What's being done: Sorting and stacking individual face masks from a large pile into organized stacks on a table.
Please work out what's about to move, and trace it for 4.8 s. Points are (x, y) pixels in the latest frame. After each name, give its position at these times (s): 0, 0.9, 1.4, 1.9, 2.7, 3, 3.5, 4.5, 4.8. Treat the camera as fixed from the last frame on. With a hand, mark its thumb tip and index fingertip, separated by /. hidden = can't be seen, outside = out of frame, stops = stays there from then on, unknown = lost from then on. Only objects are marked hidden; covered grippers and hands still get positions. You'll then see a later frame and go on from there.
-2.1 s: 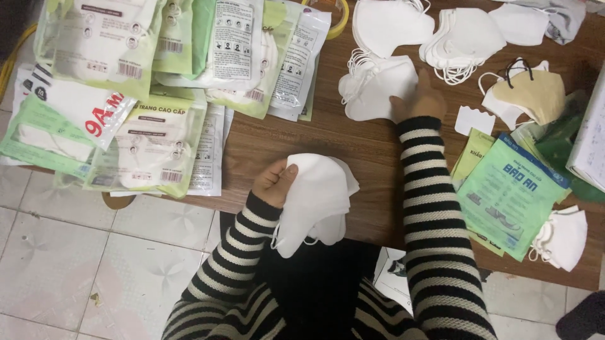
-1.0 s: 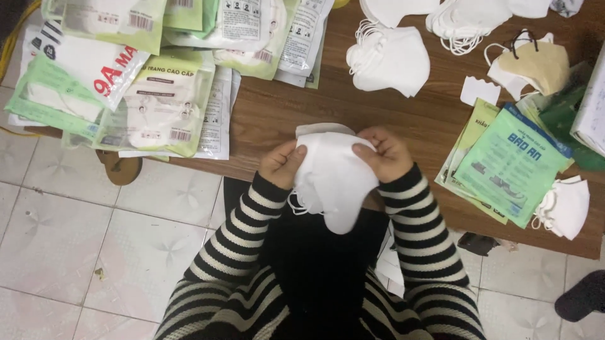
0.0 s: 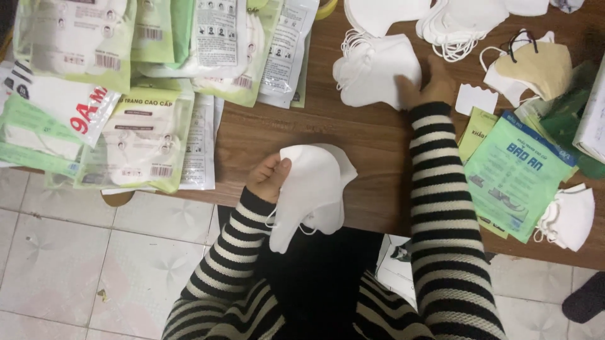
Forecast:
stack of white face masks: (306, 191) (308, 195) (312, 208) (309, 194) (311, 184) (304, 189) (312, 193) (304, 183) (301, 190)
white face mask: (381, 72) (373, 172) (320, 207) hidden hidden hidden hidden hidden hidden
white face mask: hidden hidden hidden (379, 71) (384, 79) (343, 176) (320, 192) hidden hidden
white face mask: hidden hidden hidden hidden hidden hidden hidden (378, 62) (396, 78)
left hand: (287, 162)/(295, 158) (284, 168)/(295, 161) (291, 181)/(299, 172) (287, 163)/(292, 154) (283, 154)/(287, 147) (289, 157)/(291, 149) (299, 168)/(300, 156) (289, 158)/(292, 149) (274, 167)/(276, 156)
right hand: (399, 77)/(431, 58) (395, 134)/(405, 121) (329, 175)/(333, 162) (394, 99)/(402, 93) (409, 72)/(419, 67) (358, 152)/(361, 143) (327, 166)/(330, 163) (397, 82)/(404, 77) (416, 86)/(428, 79)

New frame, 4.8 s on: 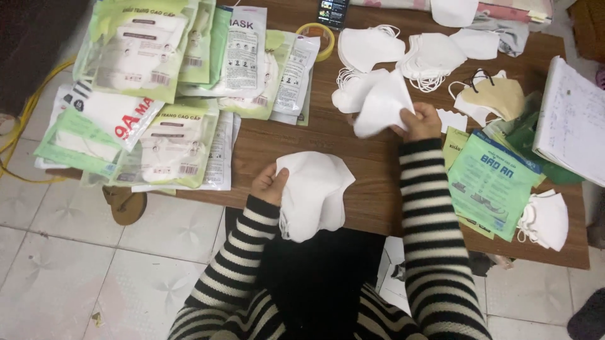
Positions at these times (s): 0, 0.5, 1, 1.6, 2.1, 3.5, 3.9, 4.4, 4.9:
stack of white face masks: (308, 192) (316, 212) (310, 220) (297, 189) (290, 156) (325, 169) (334, 176) stops
pile of white face masks: (336, 200) (336, 200) (336, 200) (336, 200) (339, 179) (383, 112) stops
white face mask: (384, 104) (325, 208) hidden hidden hidden hidden hidden hidden hidden
white face mask: hidden hidden hidden hidden hidden (367, 168) (341, 176) hidden hidden
left hand: (286, 170)/(287, 163) (294, 188)/(296, 177) (291, 204)/(292, 192) (286, 173)/(279, 164) (269, 144)/(257, 118) (322, 141)/(328, 141) (324, 147)/(329, 145) (324, 148)/(327, 150) (321, 147)/(324, 149)
right hand: (400, 109)/(410, 104) (345, 204)/(352, 170) (326, 218)/(335, 181) (345, 193)/(349, 182) (321, 184)/(325, 159) (374, 149)/(378, 145) (360, 146)/(360, 142) (388, 142)/(409, 120) (404, 126)/(409, 124)

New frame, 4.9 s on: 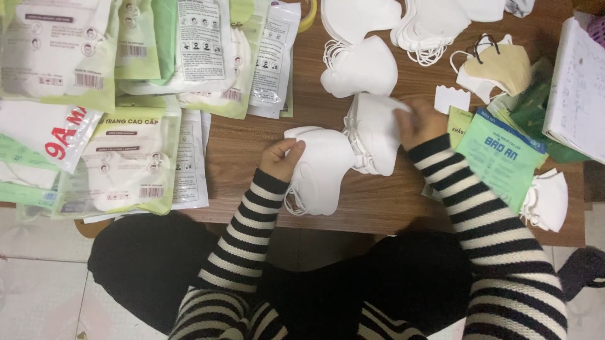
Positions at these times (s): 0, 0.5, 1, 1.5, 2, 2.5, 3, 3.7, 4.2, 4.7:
white face mask: (382, 127) (340, 169) (332, 167) hidden hidden hidden hidden hidden hidden hidden
white face mask: hidden hidden hidden (380, 126) (379, 130) (373, 149) (331, 170) hidden hidden hidden
white face mask: hidden hidden hidden hidden hidden hidden hidden (379, 125) (382, 126) (338, 163)
right hand: (398, 108)/(403, 105) (353, 139)/(355, 138) (348, 135)/(352, 132) (382, 126)/(403, 99) (399, 122)/(405, 105) (394, 106)/(396, 100) (350, 136)/(350, 135) (384, 126)/(403, 102) (389, 123)/(402, 104) (353, 144)/(358, 137)

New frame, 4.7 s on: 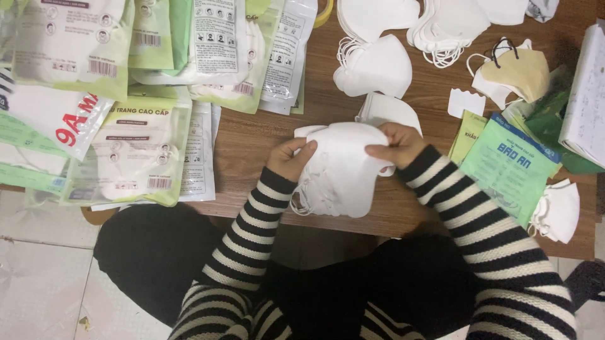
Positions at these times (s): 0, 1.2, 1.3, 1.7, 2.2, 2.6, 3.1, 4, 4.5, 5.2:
stack of white face masks: (323, 173) (333, 174) (332, 174) (329, 172) (329, 173) (331, 170) (337, 168) (328, 169) stops
white face mask: hidden (390, 130) (389, 130) (395, 143) (345, 172) hidden hidden hidden hidden hidden
right hand: (364, 149)/(369, 142) (392, 133)/(415, 105) (397, 130)/(413, 105) (406, 119)/(416, 110) (357, 150)/(361, 143) (378, 120)/(384, 116) (392, 129)/(418, 103) (412, 136)/(410, 104) (395, 125)/(413, 99) (406, 113)/(411, 109)

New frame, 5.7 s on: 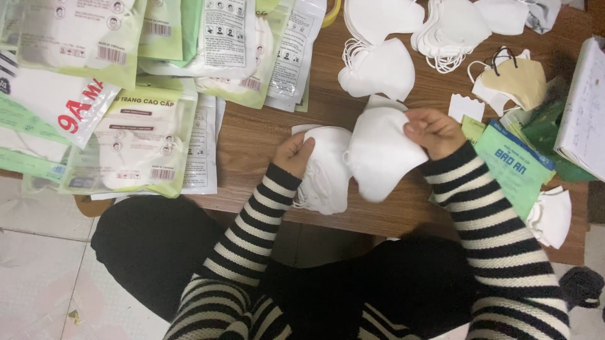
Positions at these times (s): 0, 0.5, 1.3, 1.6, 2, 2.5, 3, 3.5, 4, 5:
stack of white face masks: (324, 169) (330, 170) (330, 171) (333, 172) (333, 173) (335, 174) (335, 173) (335, 170) (341, 175) (336, 172)
white face mask: (383, 151) (344, 167) hidden hidden hidden hidden hidden hidden hidden hidden
white face mask: hidden hidden (390, 128) (388, 126) (386, 130) (387, 131) (385, 131) (408, 122) (347, 170) hidden
left hand: (310, 137)/(319, 133) (315, 136)/(322, 132) (312, 138)/(321, 132) (313, 137)/(320, 134) (313, 137)/(320, 134) (315, 139)/(322, 136) (316, 139)/(322, 136) (313, 139)/(320, 136) (331, 145)/(334, 136) (323, 146)/(323, 137)
right hand: (405, 126)/(406, 113) (365, 142)/(365, 132) (394, 125)/(411, 107) (387, 133)/(410, 107) (385, 136)/(411, 110) (387, 138)/(409, 109) (403, 128)/(408, 120) (431, 106)/(437, 103) (354, 150)/(356, 143) (392, 133)/(406, 111)

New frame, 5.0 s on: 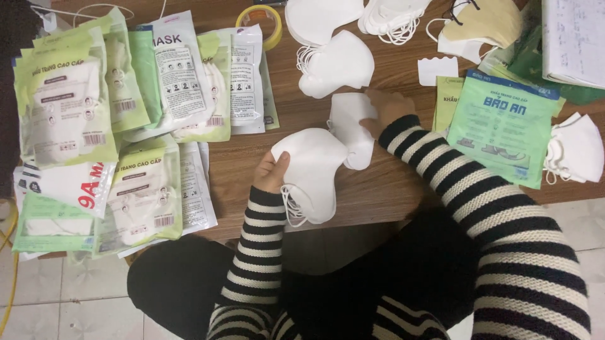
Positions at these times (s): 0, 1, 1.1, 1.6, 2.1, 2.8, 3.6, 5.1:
stack of white face masks: (310, 172) (262, 181) (264, 184) (306, 172) (309, 170) (306, 179) (296, 169) (317, 145)
pile of white face masks: (352, 128) (352, 128) (352, 128) (352, 128) (352, 128) (352, 128) (361, 111) (358, 67)
small stack of white face masks: hidden (305, 188) (315, 177) (361, 145) hidden hidden hidden hidden
left hand: (287, 152)/(289, 144) (256, 153)/(260, 147) (259, 150)/(264, 139) (288, 154)/(288, 145) (282, 152)/(282, 145) (283, 152)/(285, 143) (275, 151)/(273, 137) (270, 154)/(272, 147)
right hand: (359, 118)/(368, 93) (307, 176)/(300, 150) (320, 168)/(308, 131) (364, 118)/(371, 86) (375, 95)/(382, 98) (321, 130)/(319, 132) (342, 161)/(346, 128) (334, 160)/(330, 147)

